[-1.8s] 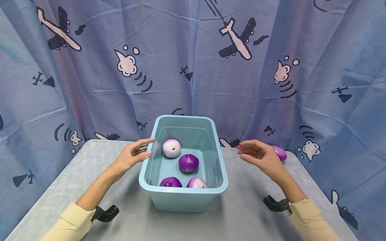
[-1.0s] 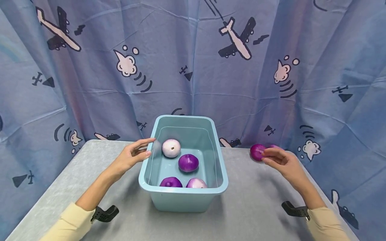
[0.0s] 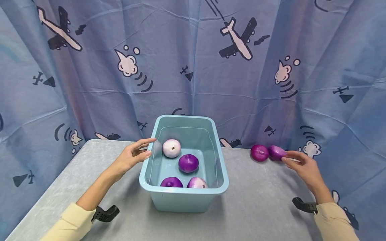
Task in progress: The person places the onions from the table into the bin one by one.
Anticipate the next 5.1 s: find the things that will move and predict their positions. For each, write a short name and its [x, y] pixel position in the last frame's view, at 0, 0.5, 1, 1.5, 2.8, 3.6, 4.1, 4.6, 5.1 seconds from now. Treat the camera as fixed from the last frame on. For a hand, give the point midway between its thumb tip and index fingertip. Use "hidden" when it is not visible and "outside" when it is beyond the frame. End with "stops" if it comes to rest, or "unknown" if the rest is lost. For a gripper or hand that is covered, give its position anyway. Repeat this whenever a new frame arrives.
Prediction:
light purple onion: [277, 153] [277, 153] [277, 153] [277, 153] [281, 152] [275, 147] [265, 144] [251, 144] [234, 142]
right hand: [290, 156] [291, 153] [288, 151] [285, 149] [289, 151] [286, 146] [274, 144] [262, 143] [245, 141]

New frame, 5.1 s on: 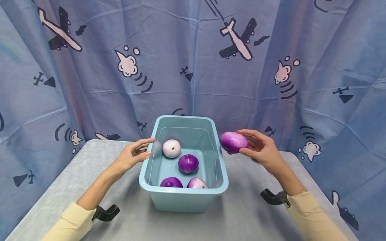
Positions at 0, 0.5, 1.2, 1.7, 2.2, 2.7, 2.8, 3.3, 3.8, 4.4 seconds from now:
light purple onion: [233, 142] [216, 142] [196, 172] stops
right hand: [245, 141] [227, 141] [219, 144] [236, 146] [253, 149] [266, 153] [268, 153] [273, 152] [270, 151] [267, 149]

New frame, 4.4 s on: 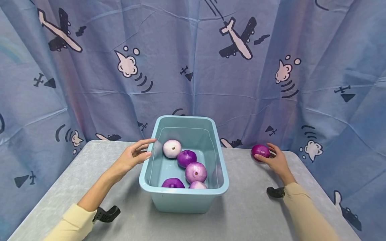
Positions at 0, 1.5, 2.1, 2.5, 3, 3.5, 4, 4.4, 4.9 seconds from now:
dark magenta onion: [261, 153] [259, 152] [258, 153] [258, 151] [257, 151] [252, 149] [246, 146] [235, 144] [218, 146]
right hand: [268, 149] [267, 148] [266, 147] [266, 146] [266, 146] [260, 145] [255, 142] [244, 139] [226, 141]

